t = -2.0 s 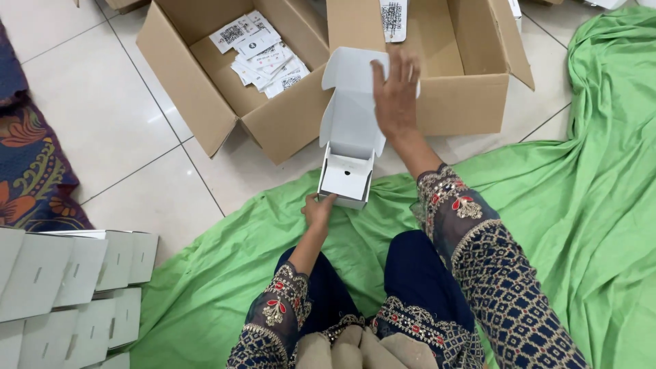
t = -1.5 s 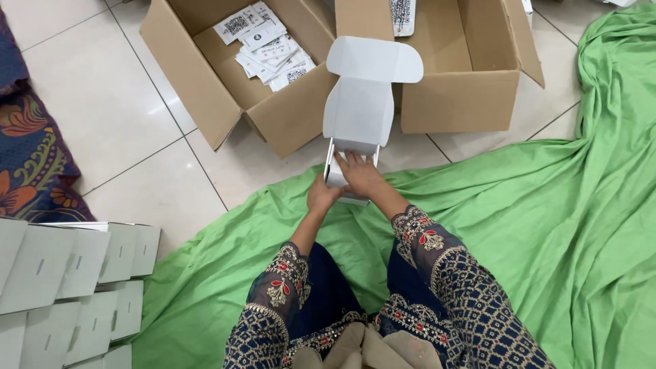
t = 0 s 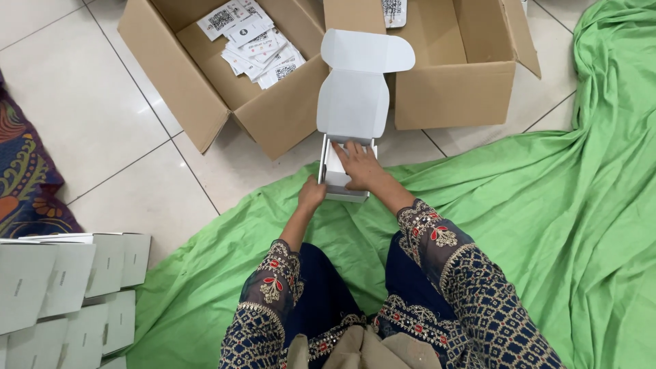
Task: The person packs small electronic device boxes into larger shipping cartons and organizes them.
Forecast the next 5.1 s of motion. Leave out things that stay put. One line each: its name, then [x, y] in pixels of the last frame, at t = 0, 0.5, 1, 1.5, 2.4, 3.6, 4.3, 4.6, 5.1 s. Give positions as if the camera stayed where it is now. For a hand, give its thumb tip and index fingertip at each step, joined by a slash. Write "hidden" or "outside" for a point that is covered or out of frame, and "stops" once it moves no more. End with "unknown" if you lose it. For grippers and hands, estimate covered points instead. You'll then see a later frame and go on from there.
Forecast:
small white device box: [348, 152] [351, 154] [350, 153] [345, 152] [341, 154] [340, 161] [340, 155] [335, 153] [335, 152]
left hand: [322, 186]/[312, 175] [322, 191]/[313, 175] [322, 192]/[311, 175] [323, 194]/[316, 177] [336, 187]/[341, 150] [339, 193]/[341, 159] [332, 184]/[337, 151] [325, 175]/[322, 138] [322, 169]/[321, 147]
right hand: [350, 190]/[334, 142] [342, 183]/[335, 134] [338, 191]/[335, 145] [335, 188]/[328, 143] [360, 184]/[352, 128] [365, 188]/[349, 142] [357, 184]/[352, 150] [350, 165]/[346, 145] [350, 167]/[347, 151]

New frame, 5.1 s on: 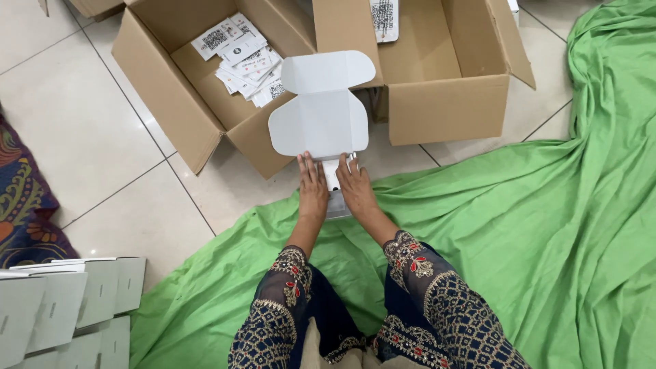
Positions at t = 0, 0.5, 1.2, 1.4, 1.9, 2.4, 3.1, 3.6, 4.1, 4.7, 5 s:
small white device box: [330, 166] [330, 183] [347, 148] [364, 140] [364, 140] [389, 147] [391, 161] [351, 177] [346, 171] [343, 175] [342, 175]
white cardboard insert: [332, 176] [360, 175] [360, 175] [360, 175] [360, 175] [360, 175] [360, 175] [360, 175] hidden hidden hidden
plastic-wrapped QR code device: [384, 18] [384, 18] [384, 18] [384, 18] [424, 100] [502, 51] [438, 132] [400, 178] [364, 174] [351, 190] [351, 192]
brown shipping carton: [436, 56] [428, 55] [453, 90] [463, 117] [471, 126] [497, 107] stops
left hand: [318, 182]/[316, 160] [359, 178]/[356, 152] [357, 71]/[353, 75] [433, 80]/[436, 62] [419, 168]/[430, 105] [419, 130]/[417, 103] [394, 168]/[415, 149] [326, 198]/[336, 196] [316, 188]/[323, 175] [330, 182]/[326, 168] [353, 206]/[333, 174]
right hand: [347, 180]/[343, 164] [380, 107]/[394, 77] [471, 139]/[483, 153] [455, 132]/[467, 124] [410, 114]/[421, 81] [474, 79]/[484, 39] [437, 137]/[433, 109] [404, 165]/[379, 157] [336, 186]/[338, 183] [371, 201]/[344, 162] [373, 209]/[342, 165]

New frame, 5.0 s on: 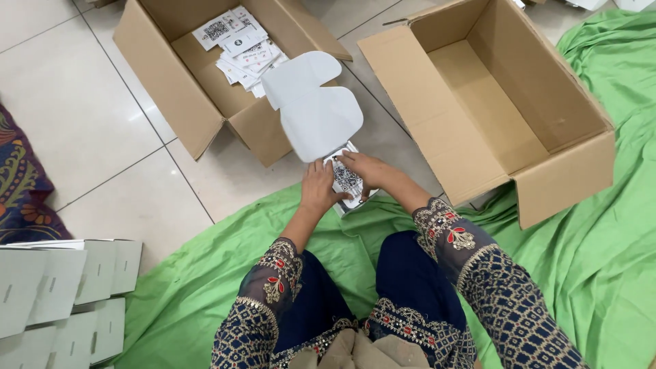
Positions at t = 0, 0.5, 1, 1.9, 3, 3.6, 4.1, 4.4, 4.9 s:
QR code card packet: hidden hidden hidden hidden [225, 161] [260, 93] [351, 146] [343, 148] [341, 154]
brown carton of QR cards: [226, 62] [226, 62] [226, 62] [203, 80] [180, 142] stops
left hand: [348, 195]/[329, 163] [344, 199]/[323, 154] [344, 203]/[324, 154] [185, 142]/[185, 139] [220, 168]/[209, 171] [231, 109]/[221, 102] [327, 148]/[329, 143] [317, 148]/[320, 145] [314, 157]/[320, 152]
right hand: [368, 199]/[338, 155] [354, 200]/[342, 144] [353, 171]/[338, 147] [269, 159]/[258, 128] [230, 176]/[241, 150] [266, 111]/[268, 99] [358, 152]/[360, 144] [352, 149]/[353, 148] [351, 152]/[351, 147]

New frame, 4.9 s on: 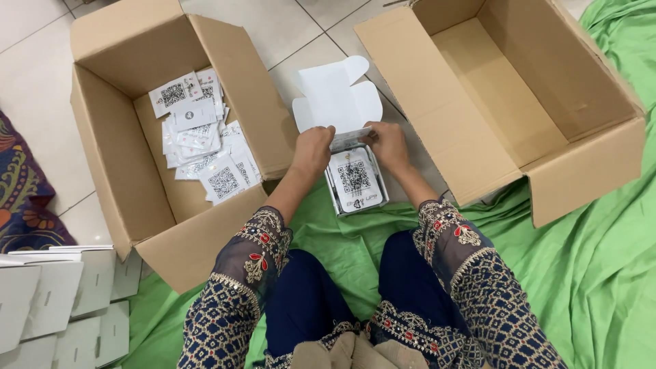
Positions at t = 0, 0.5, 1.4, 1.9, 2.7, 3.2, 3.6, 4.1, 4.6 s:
small white device box: [352, 164] [352, 164] [352, 164] [352, 164] [352, 164] [348, 155] [350, 158] [341, 163] [356, 180]
QR code card packet: [351, 138] [349, 140] [355, 139] [351, 142] [344, 129] [342, 133] [337, 139] [337, 139] hidden
left hand: [322, 144]/[328, 139] [323, 145]/[327, 143] [333, 145]/[339, 144] [330, 150]/[333, 143] [342, 129]/[332, 111] [306, 124]/[309, 121] [304, 152]/[306, 129] [299, 147]/[301, 134] [322, 163]/[323, 157]
right hand: [361, 138]/[361, 133] [361, 142]/[358, 135] [370, 134]/[360, 131] [360, 141]/[359, 136] [337, 154]/[351, 129] [342, 157]/[349, 142] [386, 146]/[393, 132] [369, 120]/[363, 132] [364, 147]/[356, 145]

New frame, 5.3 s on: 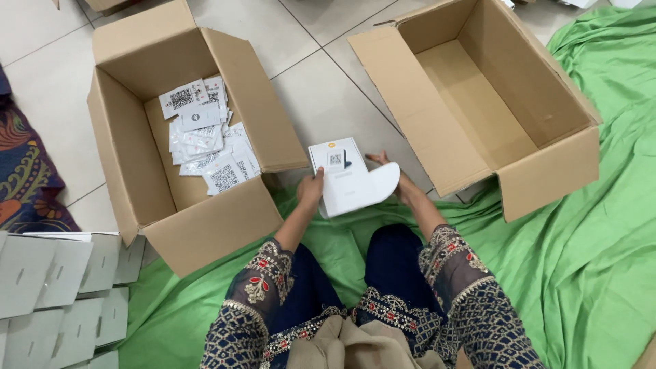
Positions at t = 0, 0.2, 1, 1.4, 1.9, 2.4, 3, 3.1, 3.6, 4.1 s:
small white device box: [346, 177] [340, 161] [341, 141] [341, 145] [340, 143] [343, 146] [338, 147] [335, 148] [343, 161] [325, 152]
left hand: [321, 168]/[317, 181] [314, 131]/[312, 144] [318, 125]/[310, 120] [310, 116]/[313, 132] [308, 119]/[314, 139] [313, 121]/[314, 142] [325, 156]/[308, 142] [326, 158]/[312, 144] [337, 171]/[313, 155] [328, 164]/[299, 130]
right hand: [382, 152]/[367, 157] [387, 123]/[360, 139] [364, 111]/[369, 122] [366, 127]/[369, 133] [361, 119]/[366, 123] [363, 122]/[368, 126] [361, 106]/[372, 84] [345, 118]/[359, 87] [349, 156]/[356, 129] [334, 178]/[355, 135]

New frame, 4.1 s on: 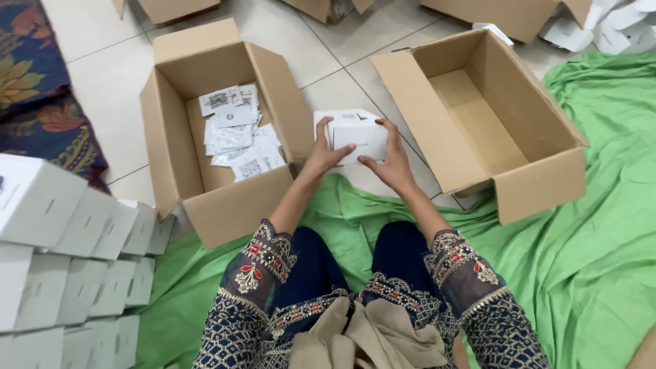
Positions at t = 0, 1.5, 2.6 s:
small white device box: [352, 138] outside hidden
brown carton of QR cards: [222, 133] [234, 140] [362, 98]
left hand: [353, 148]/[331, 118] [212, 204]/[190, 164] [388, 169]/[388, 158]
right hand: [360, 157]/[381, 120] [249, 216]/[228, 176] [419, 159]/[416, 147]

